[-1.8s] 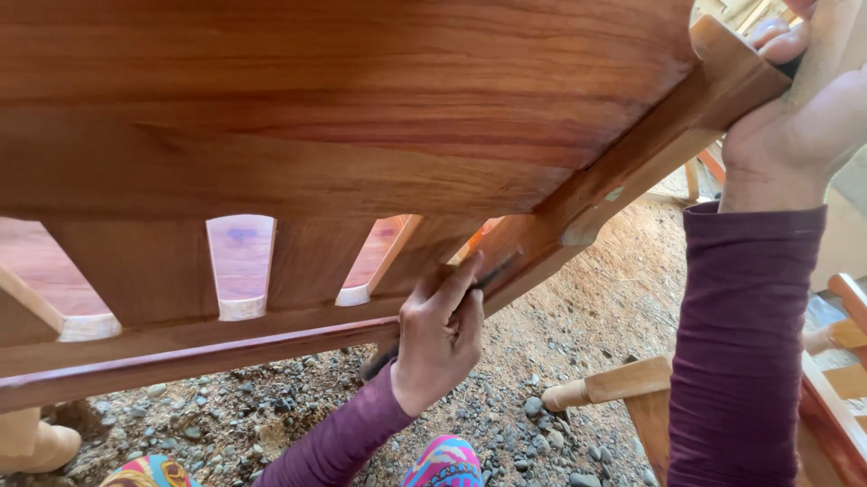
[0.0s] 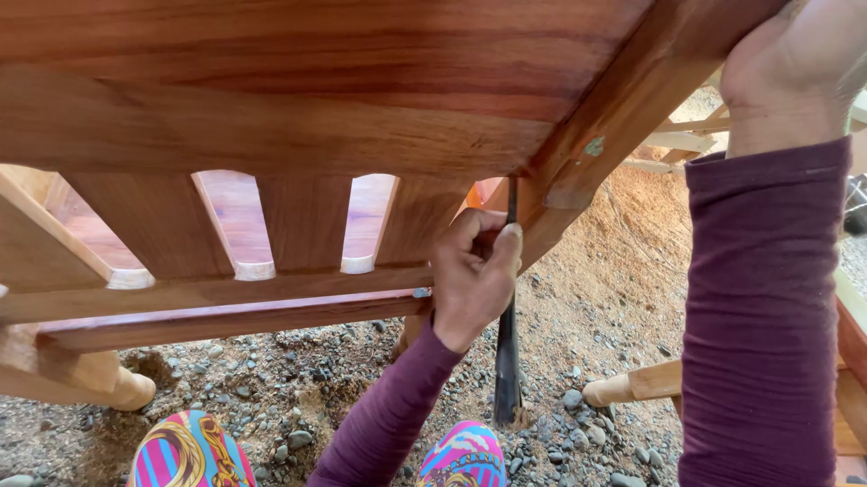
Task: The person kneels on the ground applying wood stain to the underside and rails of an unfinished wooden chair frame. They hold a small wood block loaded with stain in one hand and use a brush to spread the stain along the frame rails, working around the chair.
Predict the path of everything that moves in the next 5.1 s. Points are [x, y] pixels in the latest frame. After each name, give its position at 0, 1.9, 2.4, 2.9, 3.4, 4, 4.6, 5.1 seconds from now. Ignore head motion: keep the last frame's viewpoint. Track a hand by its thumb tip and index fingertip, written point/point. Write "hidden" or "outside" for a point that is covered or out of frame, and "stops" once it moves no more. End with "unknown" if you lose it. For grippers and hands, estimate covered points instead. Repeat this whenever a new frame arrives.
black-handled narrow metal applicator tool: [508, 300] [430, 249] [455, 229] [446, 235] [438, 234] [311, 248] [393, 188] [377, 212]
wood block with reddish stain: hidden hidden hidden hidden hidden outside [667, 371] [610, 386]
left hand: [512, 231]/[512, 235] [443, 267]/[451, 220] [471, 250]/[483, 198] [462, 253]/[476, 203] [453, 253]/[472, 201] [369, 247]/[387, 193] [459, 183]/[466, 169] [426, 213]/[451, 184]

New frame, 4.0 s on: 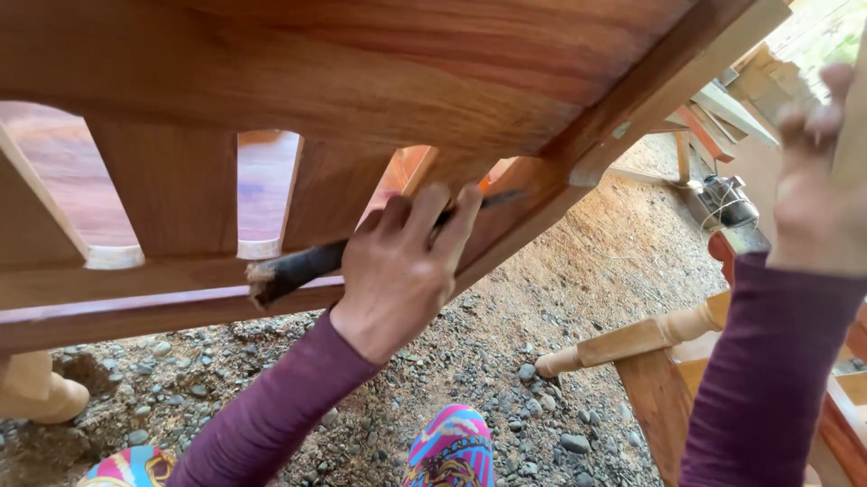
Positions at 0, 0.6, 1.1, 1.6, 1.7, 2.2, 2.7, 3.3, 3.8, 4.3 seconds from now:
black-handled narrow metal applicator tool: [386, 243] [459, 183] [434, 208] [445, 188] [443, 195] [446, 187] [434, 231] [532, 223] [552, 245] [517, 330]
wood block with reddish stain: [853, 122] [672, 350] [619, 368] [593, 369] [591, 367] [579, 363] [564, 358] [566, 369] [571, 373] [569, 361]
left hand: [442, 242]/[474, 187] [529, 179]/[535, 166] [483, 209]/[510, 180] [506, 185]/[520, 163] [503, 190]/[507, 179] [503, 178]/[521, 157] [493, 227]/[506, 207] [537, 241]/[551, 205] [579, 206]/[575, 195] [539, 316]/[552, 300]
right hand: outside/[850, 105] [696, 414]/[677, 379] [647, 430]/[628, 398] [619, 426]/[603, 395] [617, 424]/[601, 392] [608, 418]/[593, 385] [595, 410]/[579, 377] [594, 418]/[578, 389] [597, 421]/[583, 392] [591, 418]/[586, 382]

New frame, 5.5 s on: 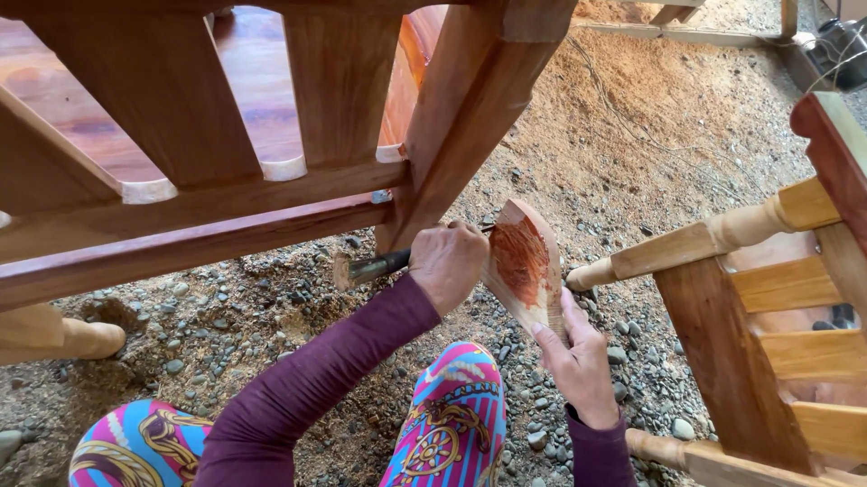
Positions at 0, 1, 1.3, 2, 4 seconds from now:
black-handled narrow metal applicator tool: [413, 254] [426, 269] [409, 255] [409, 264] [365, 333]
wood block with reddish stain: [524, 265] [523, 262] [514, 259] [507, 261] outside
left hand: [464, 246]/[462, 239] [478, 266]/[474, 255] [462, 250]/[456, 247] [464, 254]/[462, 241] [367, 339]/[364, 314]
right hand: [538, 326]/[556, 283] [530, 321]/[551, 279] [526, 322]/[546, 281] [519, 318]/[539, 279] outside

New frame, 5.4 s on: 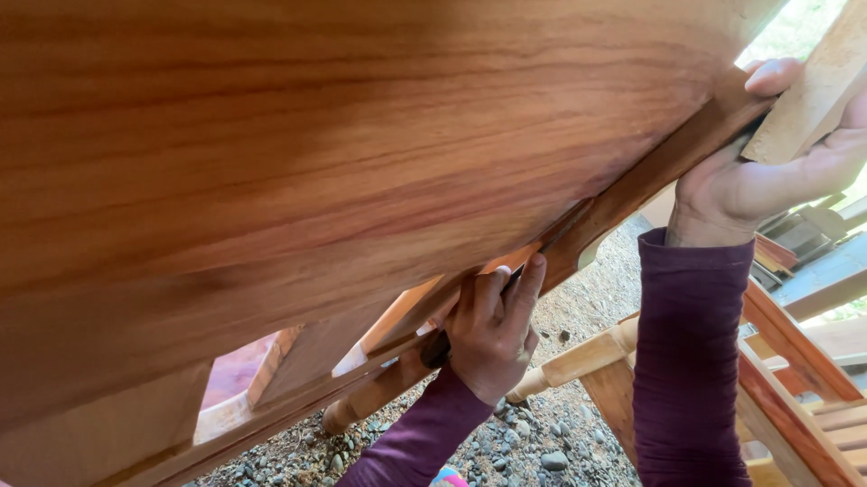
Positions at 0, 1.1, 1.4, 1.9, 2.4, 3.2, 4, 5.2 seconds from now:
black-handled narrow metal applicator tool: [504, 288] [504, 299] [504, 294] [494, 299] [487, 284] [460, 296] [434, 314] [459, 319]
wood block with reddish stain: [820, 74] [800, 85] [789, 90] [801, 87] [783, 82] [782, 74] [781, 84] [784, 61]
left hand: [517, 304]/[538, 254] [516, 323]/[531, 266] [517, 312]/[532, 256] [503, 319]/[522, 265] [509, 315]/[521, 244] [506, 298]/[516, 235] [461, 324]/[479, 267] [491, 323]/[513, 254]
right hand: [865, 116]/[792, 90] [844, 114]/[771, 91] [834, 117]/[761, 94] [857, 132]/[780, 89] [835, 110]/[751, 91] [828, 94]/[752, 82] outside/[756, 76] [833, 90]/[776, 65]

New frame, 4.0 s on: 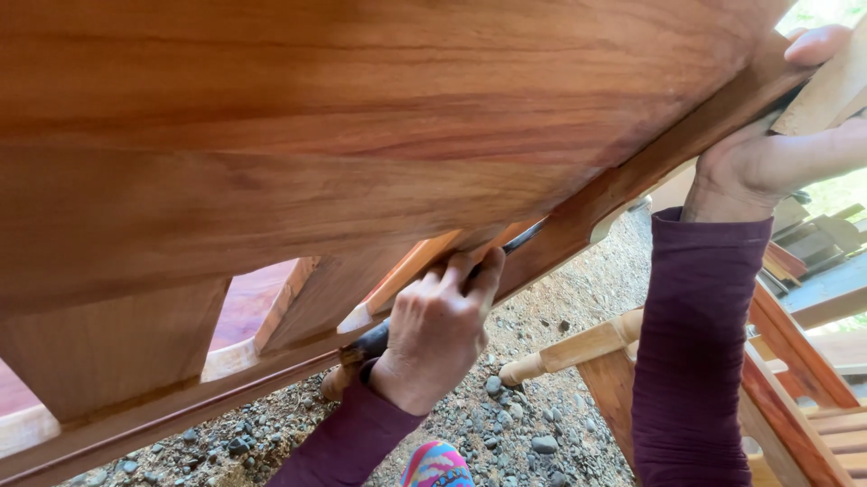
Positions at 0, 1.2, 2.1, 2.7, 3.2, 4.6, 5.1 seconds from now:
black-handled narrow metal applicator tool: [447, 292] [475, 296] [603, 121] [594, 302] [550, 282] [530, 353] [428, 290]
wood block with reddish stain: [836, 78] [839, 56] outside [712, 240] [589, 311] [676, 239] outside
left hand: [473, 306]/[497, 248] [507, 305]/[538, 233] [753, 102]/[816, 23] [640, 312]/[673, 261] [585, 285]/[579, 282] [546, 354]/[557, 317] [455, 288]/[477, 243]
right hand: outside/[809, 69] outside/[830, 61] [805, 45]/outside [699, 313]/[699, 290] [597, 373]/[599, 340] [682, 303]/[663, 285] outside/[851, 14]

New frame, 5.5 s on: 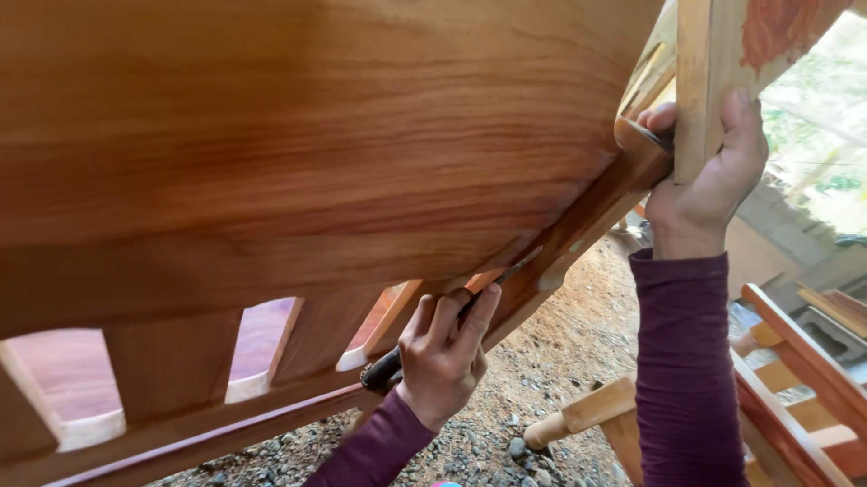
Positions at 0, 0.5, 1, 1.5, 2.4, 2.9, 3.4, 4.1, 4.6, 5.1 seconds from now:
black-handled narrow metal applicator tool: [452, 318] [467, 303] [486, 299] [480, 300] [467, 303] [466, 299] [463, 302] [458, 299] [440, 304] [430, 299]
wood block with reddish stain: [745, 41] [758, 41] [764, 53] [771, 54] [770, 55] [763, 55] [757, 54] [761, 53] [754, 62] [743, 58]
left hand: [468, 329]/[494, 281] [485, 319]/[509, 266] [501, 315]/[521, 261] [494, 315]/[516, 267] [476, 325]/[496, 273] [479, 316]/[495, 270] [474, 311]/[495, 271] [476, 310]/[485, 268] [476, 320]/[485, 255] [470, 317]/[485, 249]
right hand: [746, 99]/[708, 90] [756, 107]/[712, 101] [763, 119]/[716, 113] [769, 125]/[720, 114] [773, 127]/[720, 121] [760, 132]/[708, 138] [761, 128]/[709, 134] [762, 126]/[716, 110] [757, 131]/[709, 117] [751, 120]/[697, 122]

